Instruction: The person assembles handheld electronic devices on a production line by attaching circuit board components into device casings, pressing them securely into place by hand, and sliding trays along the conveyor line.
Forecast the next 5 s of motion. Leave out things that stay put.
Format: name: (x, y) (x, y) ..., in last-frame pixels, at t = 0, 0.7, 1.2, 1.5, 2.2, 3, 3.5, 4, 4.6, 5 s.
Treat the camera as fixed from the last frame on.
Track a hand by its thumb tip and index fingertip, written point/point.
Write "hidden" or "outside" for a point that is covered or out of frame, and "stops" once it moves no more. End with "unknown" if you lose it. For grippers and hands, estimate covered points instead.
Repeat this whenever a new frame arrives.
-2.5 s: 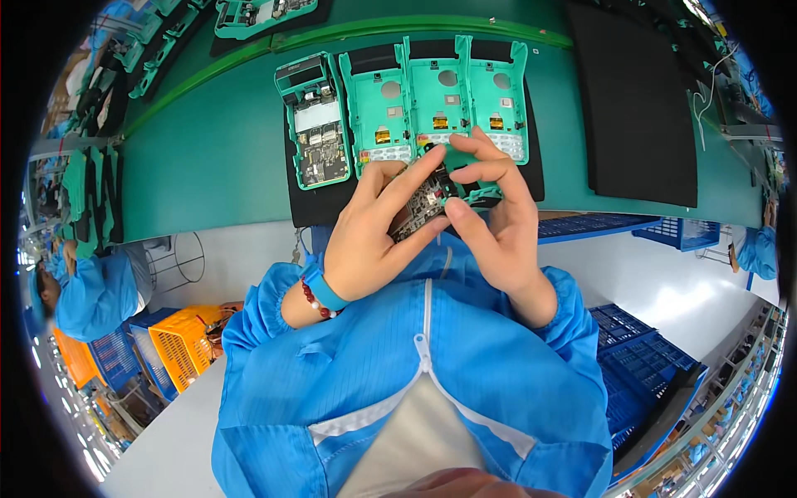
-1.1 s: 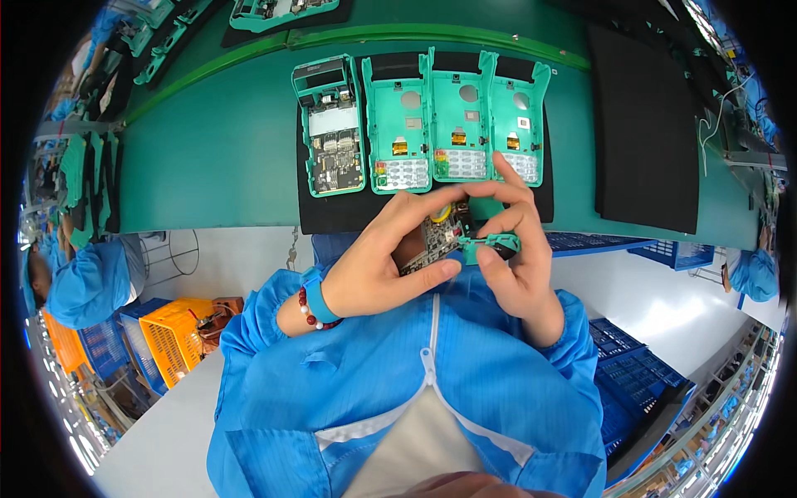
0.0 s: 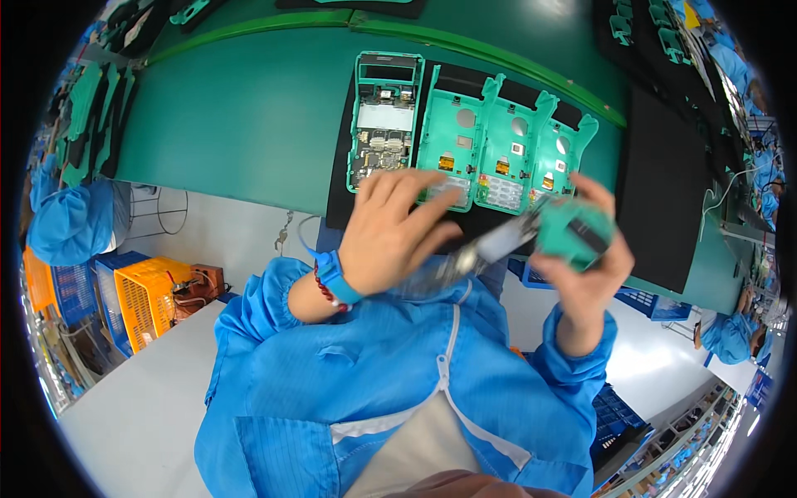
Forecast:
green device casing: (451, 139) (451, 139) (448, 166) (448, 171) (452, 228) (458, 136) (452, 147) stops
circuit board with green end piece: (511, 239) (456, 173) (448, 165) (449, 171) (454, 157) (461, 140) (454, 148) stops
circuit board with green end piece: hidden hidden hidden hidden hidden hidden (646, 230) (646, 230) (646, 230) (504, 215)
black foam sheet: (663, 193) (663, 193) (663, 193) (663, 193) (663, 193) (663, 193) (729, 350) (608, 467) stops
left hand: (443, 227)/(453, 198) (414, 242)/(416, 238) (423, 245)/(446, 218) (422, 248)/(451, 223) (352, 206)/(386, 216) (411, 204)/(435, 189) (412, 212)/(434, 190) (409, 206)/(429, 185) (427, 237)/(451, 212) (518, 274)/(513, 201)
right hand: (521, 264)/(551, 210) (468, 159)/(479, 108) (450, 113)/(472, 88) (475, 122)/(497, 79) (457, 269)/(521, 197) (666, 266)/(688, 279) (684, 378)/(688, 363) (644, 389)/(644, 382) (650, 241)/(639, 248) (486, 275)/(497, 260)

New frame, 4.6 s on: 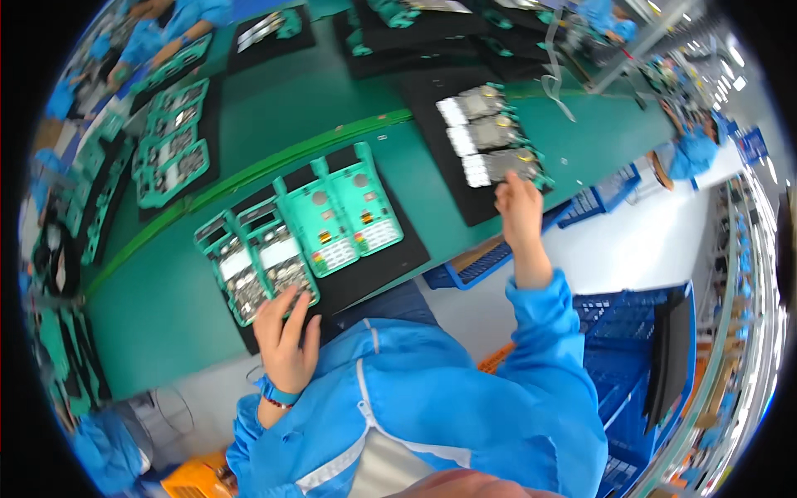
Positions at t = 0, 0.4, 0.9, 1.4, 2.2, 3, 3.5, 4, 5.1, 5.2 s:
circuit board with green end piece: (503, 167) (375, 261) (363, 281) (375, 293) (385, 301) (393, 292) (402, 297) (388, 299) (363, 240) (360, 242)
left hand: (313, 320)/(306, 295) (383, 300)/(350, 252) (360, 310)/(331, 259) (370, 318)/(350, 269) (349, 312)/(342, 291) (351, 315)/(346, 302) (360, 330)/(354, 308) (339, 294)/(345, 277) (347, 314)/(345, 305) (345, 309)/(349, 291)
right hand: (511, 171)/(507, 185) (368, 317)/(368, 301) (365, 293)/(360, 266) (376, 287)/(373, 270) (382, 299)/(382, 273) (357, 304)/(368, 275) (367, 316)/(383, 293) (380, 336)/(379, 242) (336, 233)/(324, 190) (326, 239)/(329, 193)

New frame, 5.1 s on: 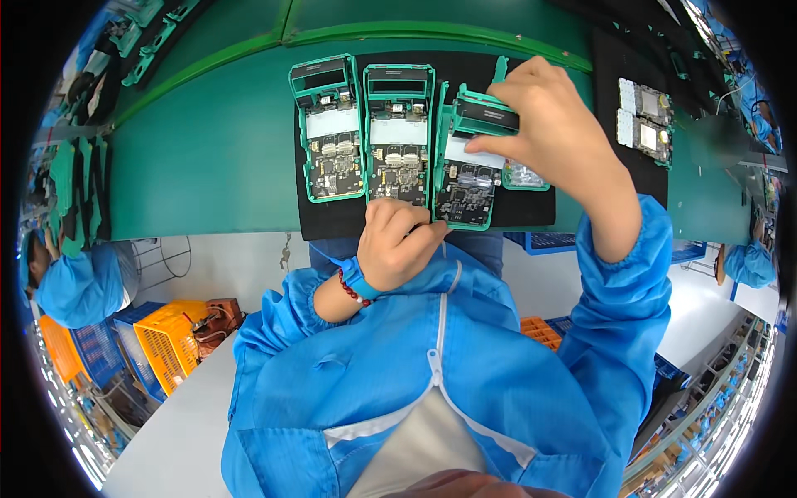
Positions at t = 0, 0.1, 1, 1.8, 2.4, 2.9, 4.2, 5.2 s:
green device casing: (466, 162) (466, 162) (477, 145) (423, 199) (462, 160) (456, 133) stops
circuit board with green end piece: (476, 159) (472, 159) (477, 145) (465, 152) (455, 157) (456, 133) stops
circuit board with green end piece: (645, 137) (645, 137) (645, 137) (645, 137) (645, 137) (641, 134) (471, 218) (477, 221)
left hand: (436, 234)/(444, 226) (437, 228)/(458, 214) (469, 225)/(482, 215) (325, 203)/(366, 191) (441, 245)/(456, 210) (462, 220)/(476, 188) (482, 261)/(456, 181) (464, 233)/(461, 214)
right hand: (482, 146)/(490, 92) (465, 146)/(488, 97) (568, 158)/(563, 128) (439, 229)/(493, 157) (568, 156)/(593, 133) (648, 144)/(641, 151) (484, 226)/(492, 212) (467, 227)/(492, 187)

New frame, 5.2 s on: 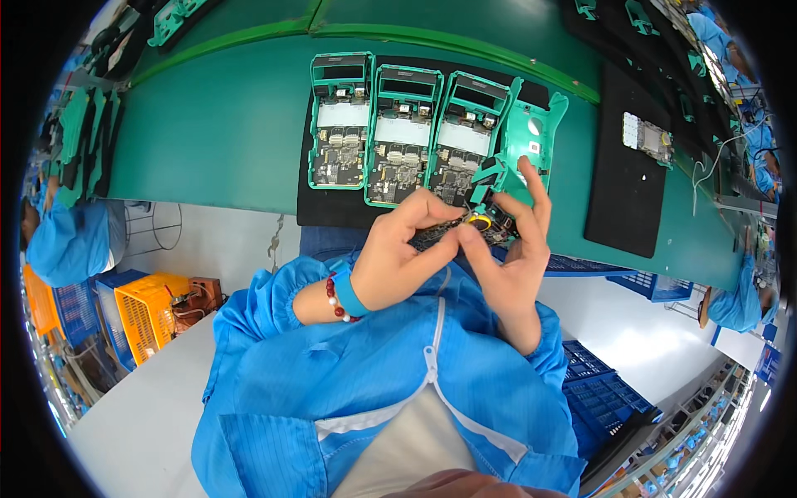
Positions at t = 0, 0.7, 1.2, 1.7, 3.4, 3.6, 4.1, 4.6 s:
green device casing: (528, 139) (528, 139) (528, 139) (528, 139) (475, 207) (511, 192) (518, 155) (525, 155)
circuit board with green end piece: (471, 227) (472, 216) (606, 196) (524, 184) hidden (504, 186) (518, 155) (525, 155)
left hand: (456, 238)/(456, 219) (450, 215)/(449, 182) (501, 219)/(516, 195) (472, 245)/(480, 238) (388, 189)/(430, 186) (464, 262)/(485, 229) (326, 164)/(297, 121) (317, 158)/(325, 138)
right hand: (460, 233)/(489, 198) (481, 255)/(550, 178) (646, 218)/(663, 203) (545, 177)/(565, 137) (507, 243)/(576, 190) (561, 225)/(550, 178) (536, 164)/(579, 149) (536, 186)/(550, 150)

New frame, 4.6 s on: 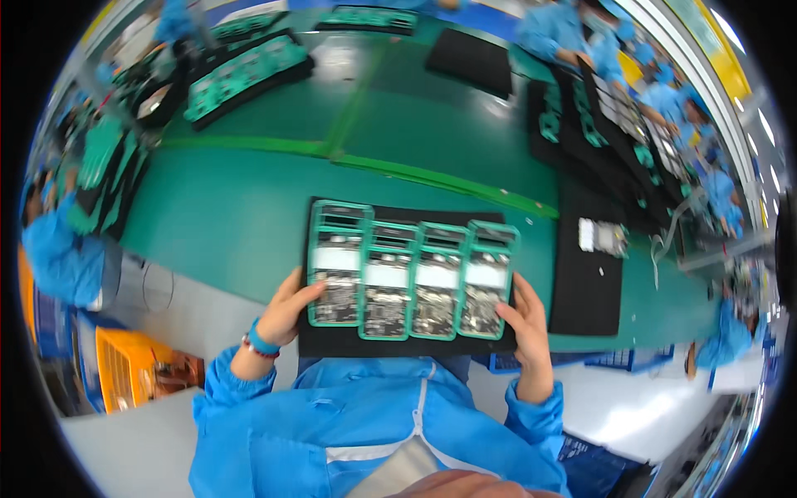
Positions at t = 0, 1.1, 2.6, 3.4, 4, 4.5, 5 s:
green casing with fitted circuit board: (337, 263) (303, 129) (327, 121) stops
green device casing: (387, 280) (336, 107) (359, 96) stops
green device casing: (437, 281) (364, 87) (382, 75) stops
green device casing: (487, 280) (393, 69) (403, 58) stops
circuit board with green end piece: (387, 280) (336, 107) (359, 96) stops
circuit board with green end piece: (437, 281) (364, 87) (382, 75) stops
circuit board with green end piece: (487, 280) (393, 70) (403, 59) stops
black foam tray: (411, 284) (359, 116) (362, 107) stops
stack of foam trays with green casings: (110, 174) (110, 174) (110, 174) (106, 203) (139, 231) (189, 235) (201, 222)
foam tray with four empty green casings: hidden hidden (84, 203) (85, 214) (125, 234) (176, 250) (164, 241)
left hand: (319, 283)/(325, 263) (323, 147)/(327, 174) (117, 240)/(123, 246) (129, 244)/(129, 244) (198, 267)/(207, 261) (285, 299)/(294, 293) (145, 317)/(152, 311)
right hand: (496, 305)/(510, 271) (385, 243)/(393, 216) (423, 233)/(424, 207) (413, 233)/(416, 206) (407, 229)/(410, 207) (271, 211)/(257, 227) (258, 210)/(275, 207)

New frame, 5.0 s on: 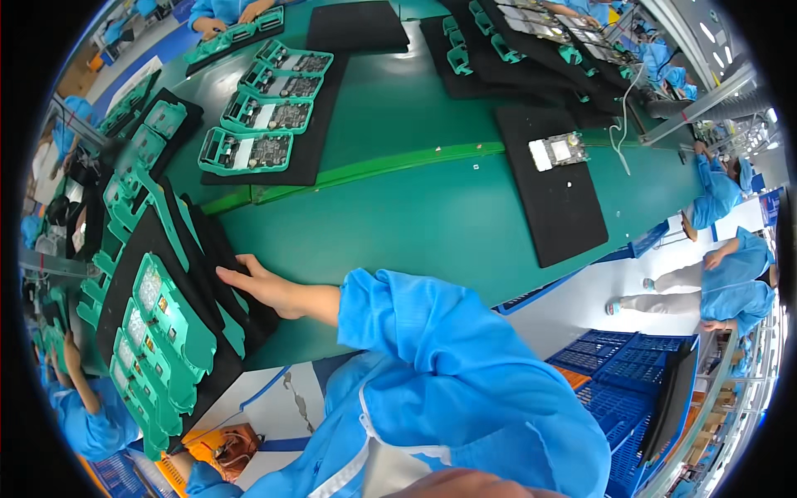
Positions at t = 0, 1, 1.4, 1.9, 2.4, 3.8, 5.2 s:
stack of foam trays with green casings: (181, 305) (173, 304) (169, 305) (160, 309) (162, 291) (184, 240) (184, 240)
foam tray with four empty green casings: (159, 336) (174, 304) (180, 310) (189, 289) (182, 266) (157, 273) (421, 261)
left hand: (179, 412)/(182, 403) (222, 437)/(228, 426) (205, 435)/(215, 423) (185, 380)/(197, 365) (183, 355)/(204, 343) (147, 412)/(142, 391) (324, 299)/(303, 278)
right hand: (223, 270)/(240, 256) (234, 184)/(224, 200) (256, 244)/(259, 233) (274, 236)/(263, 228) (238, 214)/(235, 203) (184, 297)/(180, 248) (504, 241)/(513, 216)

